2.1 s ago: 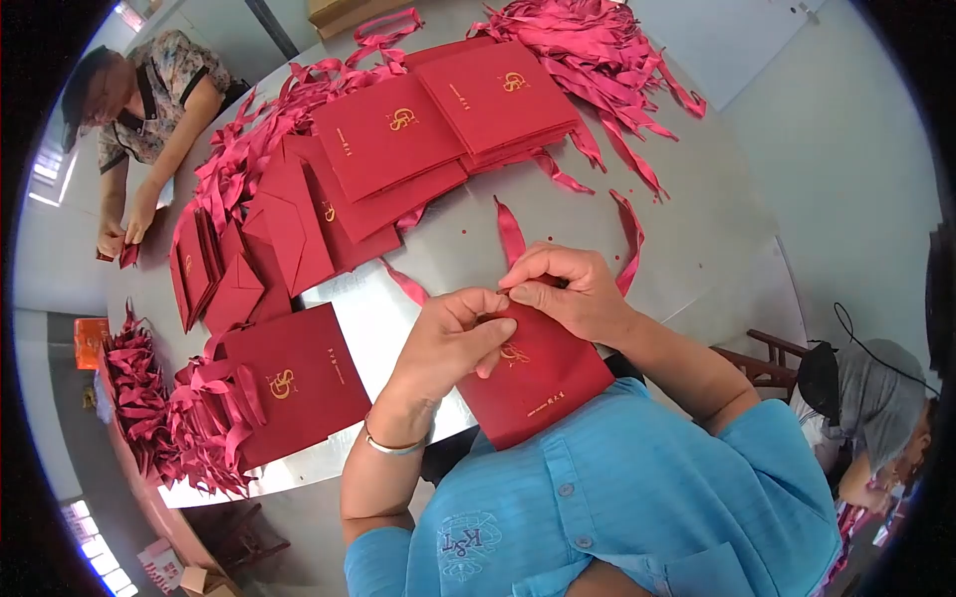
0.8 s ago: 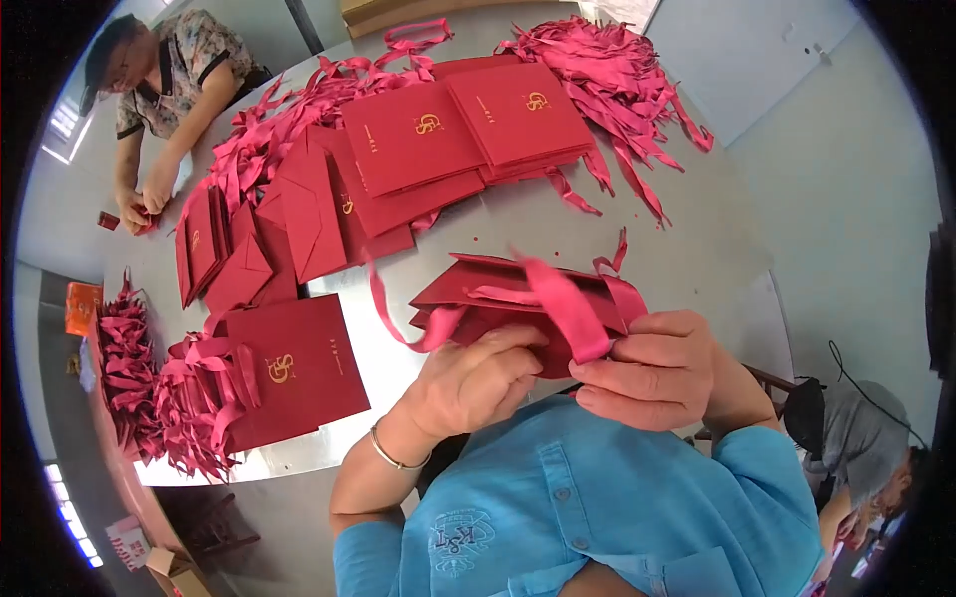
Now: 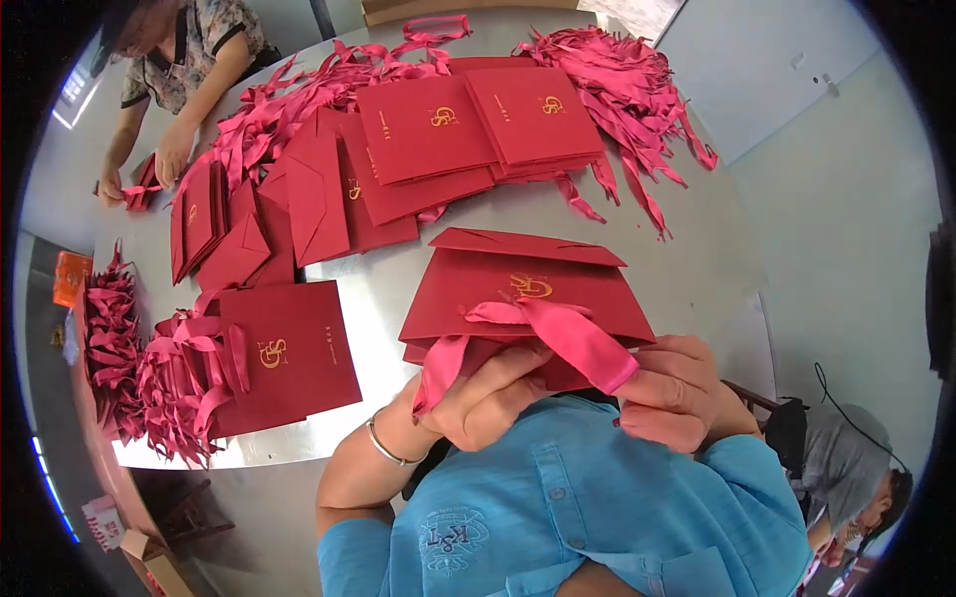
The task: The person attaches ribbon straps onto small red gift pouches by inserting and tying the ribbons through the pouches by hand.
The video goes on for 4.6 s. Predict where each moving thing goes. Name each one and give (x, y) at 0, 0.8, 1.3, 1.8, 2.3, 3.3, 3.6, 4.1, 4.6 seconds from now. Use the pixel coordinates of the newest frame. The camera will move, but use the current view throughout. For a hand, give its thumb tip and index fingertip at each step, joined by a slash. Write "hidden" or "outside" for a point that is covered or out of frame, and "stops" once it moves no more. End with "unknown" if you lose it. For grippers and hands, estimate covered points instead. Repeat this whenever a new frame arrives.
red paper gift bag with gold logo: (526, 301) (517, 309) (508, 396) (478, 418) (537, 471) (551, 449) (539, 436) (519, 426) (506, 431)
pink satin ribbon: (578, 340) (573, 291) (586, 354) (543, 370) (515, 374) (511, 349) (506, 334) (486, 325) (473, 323)
pink satin ribbon: (439, 370) (441, 372) (440, 447) (407, 449) hidden hidden hidden hidden hidden
left hand: (523, 399)/(526, 379) (528, 354)/(532, 361) (523, 435)/(520, 452) (511, 448)/(506, 468) (507, 433)/(506, 420) (508, 406)/(520, 398) (493, 393)/(506, 389) (433, 408)/(443, 401) (404, 421)/(413, 399)
right hand: (609, 405)/(628, 412) (634, 368)/(623, 363) (662, 411)/(611, 409) (631, 423)/(579, 436) (565, 434)/(561, 429) (551, 405)/(552, 390) (551, 387)/(553, 375) (534, 347)/(530, 341) (524, 339)/(524, 334)

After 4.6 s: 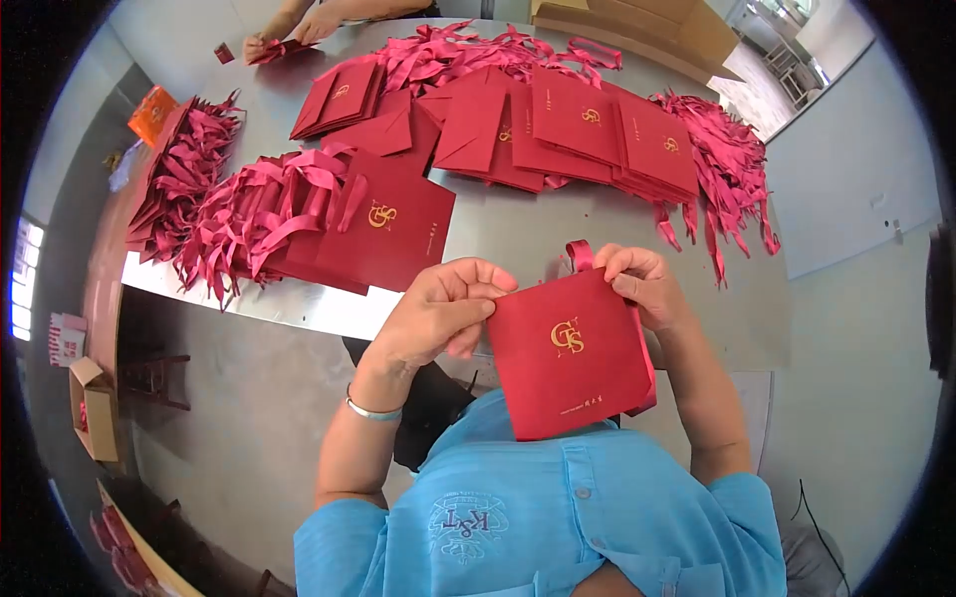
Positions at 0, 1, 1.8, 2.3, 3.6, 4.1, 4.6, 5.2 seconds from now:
red paper gift bag with gold logo: (571, 352) (567, 360) (560, 304) (521, 333) (533, 319) (539, 317) (538, 311) (536, 299)
pink satin ribbon: (578, 255) (571, 258) (633, 244) (539, 357) (568, 336) (575, 341) (572, 336) (571, 310)
pink satin ribbon: hidden hidden (473, 291) (443, 353) (469, 341) (474, 343) (473, 334) (471, 304)
left hand: (492, 305)/(510, 288) (508, 316)/(505, 290) (496, 350)/(511, 344) (459, 394)/(462, 386) (473, 371)/(478, 360) (483, 377)/(488, 362) (527, 374)/(540, 358) (535, 366)/(551, 348)
right hand: (613, 281)/(611, 282) (597, 294)/(593, 291) (649, 349)/(649, 342) (592, 408)/(581, 404) (608, 383)/(593, 376) (610, 389)/(593, 374) (606, 382)/(593, 371) (609, 372)/(590, 362)

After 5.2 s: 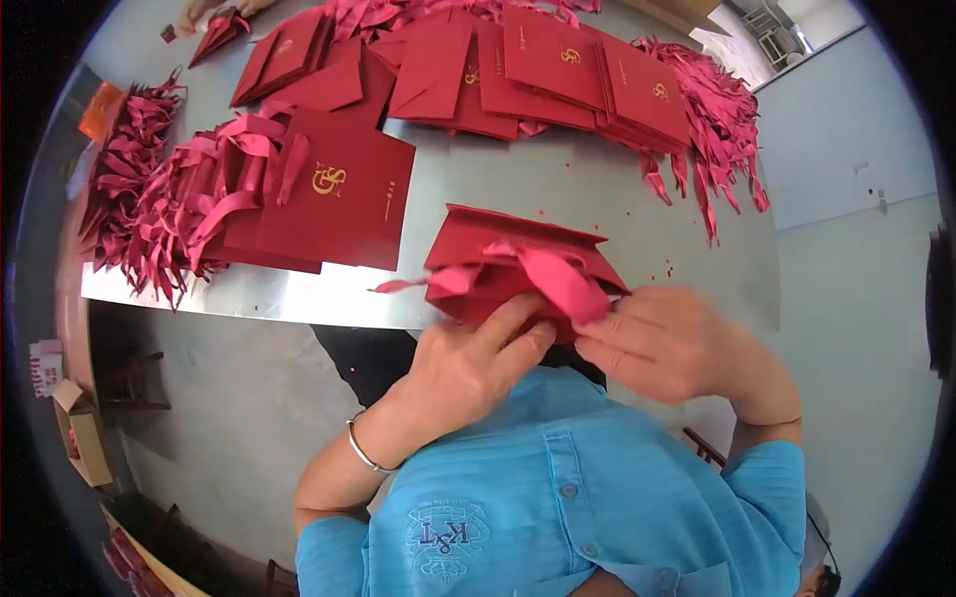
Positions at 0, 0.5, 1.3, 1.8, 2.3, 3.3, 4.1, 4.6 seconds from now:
red paper gift bag with gold logo: (520, 269) (543, 353) (542, 372) (540, 369) (532, 363) (526, 352) stops
pink satin ribbon: (563, 281) (567, 231) (520, 247) (531, 241) (527, 241) (520, 233) (526, 231) (531, 237)
pink satin ribbon: (441, 279) hidden hidden hidden hidden hidden hidden (416, 300)
left hand: (522, 348)/(541, 327) (534, 288)/(543, 283) (525, 318)/(542, 305) (549, 308)/(535, 310) (511, 312)/(518, 311) (511, 297)/(520, 295) (517, 292)/(525, 290) (524, 298)/(538, 295)
right hand: (610, 353)/(590, 344) (588, 268)/(588, 261) (546, 296)/(553, 292) (546, 291)/(546, 285) (551, 285)/(555, 281) (557, 299)/(563, 299) (555, 296)/(559, 299) (556, 288)/(557, 274)

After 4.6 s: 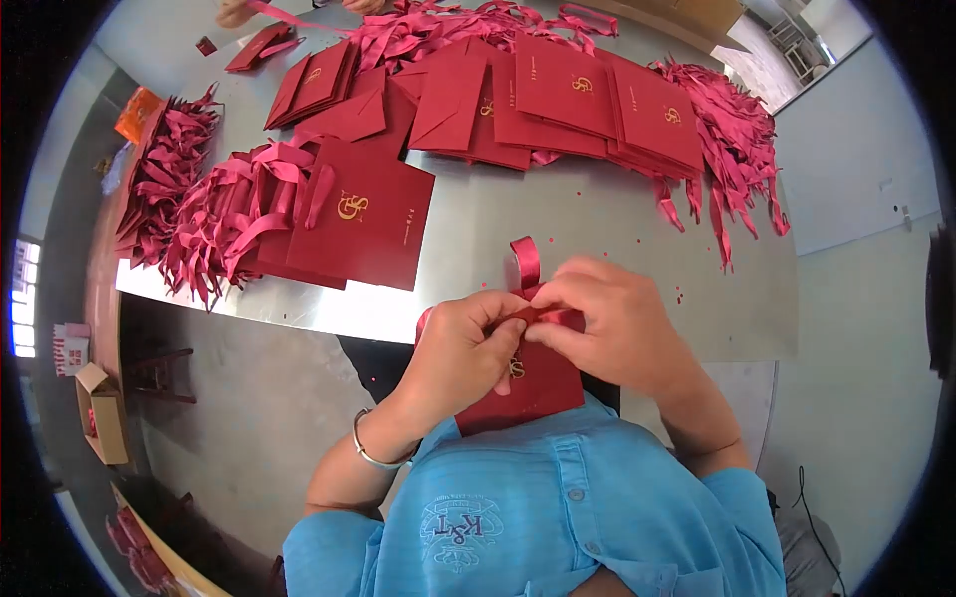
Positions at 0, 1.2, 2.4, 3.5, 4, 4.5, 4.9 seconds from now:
red paper gift bag with gold logo: (521, 373) (551, 379) (538, 371) stops
pink satin ribbon: (527, 266) (582, 351) (555, 267) stops
pink satin ribbon: (423, 319) hidden (443, 304) stops
left hand: (520, 322)/(535, 319) (552, 340)/(539, 327) (540, 312)/(538, 298) (539, 311)/(534, 301) stops
right hand: (549, 314)/(550, 301) (550, 331)/(527, 315) (556, 227)/(561, 200) (554, 214)/(561, 211) (576, 210)/(578, 213) (553, 212)/(557, 215) (564, 201)/(568, 200)

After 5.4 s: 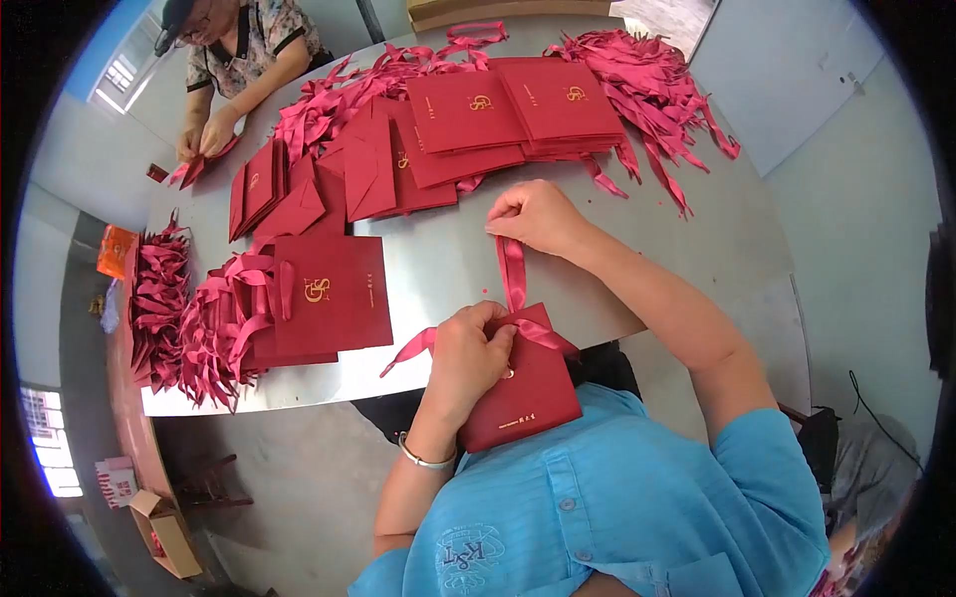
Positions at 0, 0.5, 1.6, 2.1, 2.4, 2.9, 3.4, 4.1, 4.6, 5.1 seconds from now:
pink satin ribbon: (512, 273) (517, 271) (506, 276) (501, 275) (502, 276) (502, 275) (501, 275) (502, 276) (503, 270) (529, 329)
right hand: (492, 227)/(494, 220) (504, 211)/(501, 208) (475, 234)/(476, 214) (478, 223)/(476, 212) (477, 231)/(477, 214) (476, 230)/(473, 210) (477, 231)/(475, 213) (478, 222)/(476, 210) (478, 208)/(478, 197) (562, 348)/(573, 335)

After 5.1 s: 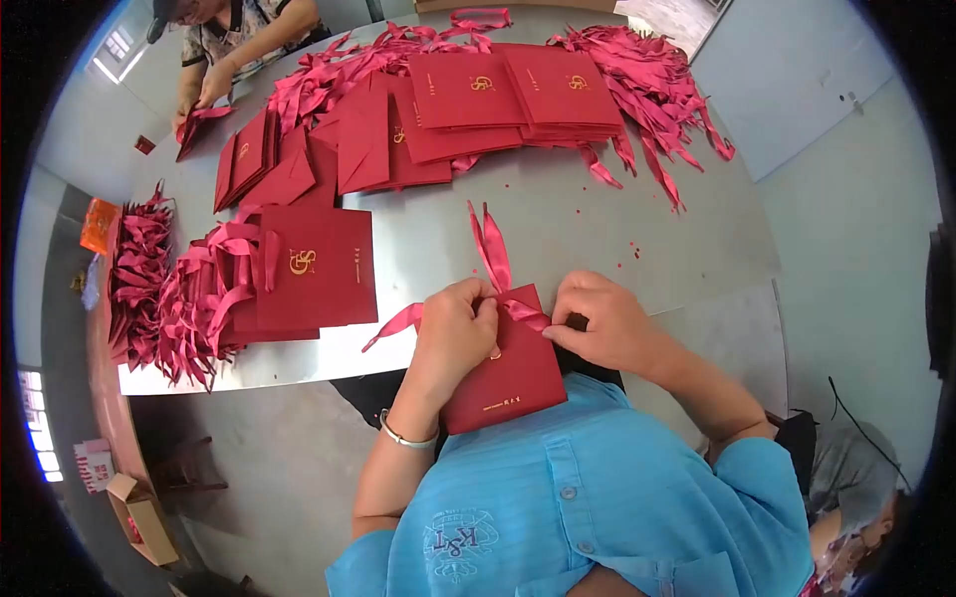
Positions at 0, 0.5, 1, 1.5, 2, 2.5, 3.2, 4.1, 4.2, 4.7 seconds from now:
red paper gift bag with gold logo: (505, 363) (498, 363) (497, 362) (497, 362) (495, 363) (478, 360) stops
pink satin ribbon: (520, 310) (520, 310) (518, 311) (521, 306) (512, 253) (493, 284) (486, 267) (481, 269) stops
pink satin ribbon: (397, 322) (391, 322) (391, 322) (393, 321) (392, 321) (368, 335) hidden hidden hidden hidden
left hand: (493, 298)/(495, 301) (492, 300)/(487, 304) (490, 296)/(486, 301) (497, 300)/(488, 304) (494, 300)/(488, 304) (450, 312)/(475, 308) (425, 337)/(445, 311) (430, 337)/(440, 316) (432, 343)/(442, 326) (430, 354)/(441, 342)
right hand: (553, 332)/(564, 319) (548, 325)/(559, 317) (542, 335)/(557, 320) (522, 310)/(524, 307) (540, 257)/(518, 232) (493, 286)/(489, 279) (485, 303)/(479, 296) (487, 294)/(484, 287) (486, 302)/(483, 293) (480, 304)/(477, 297)

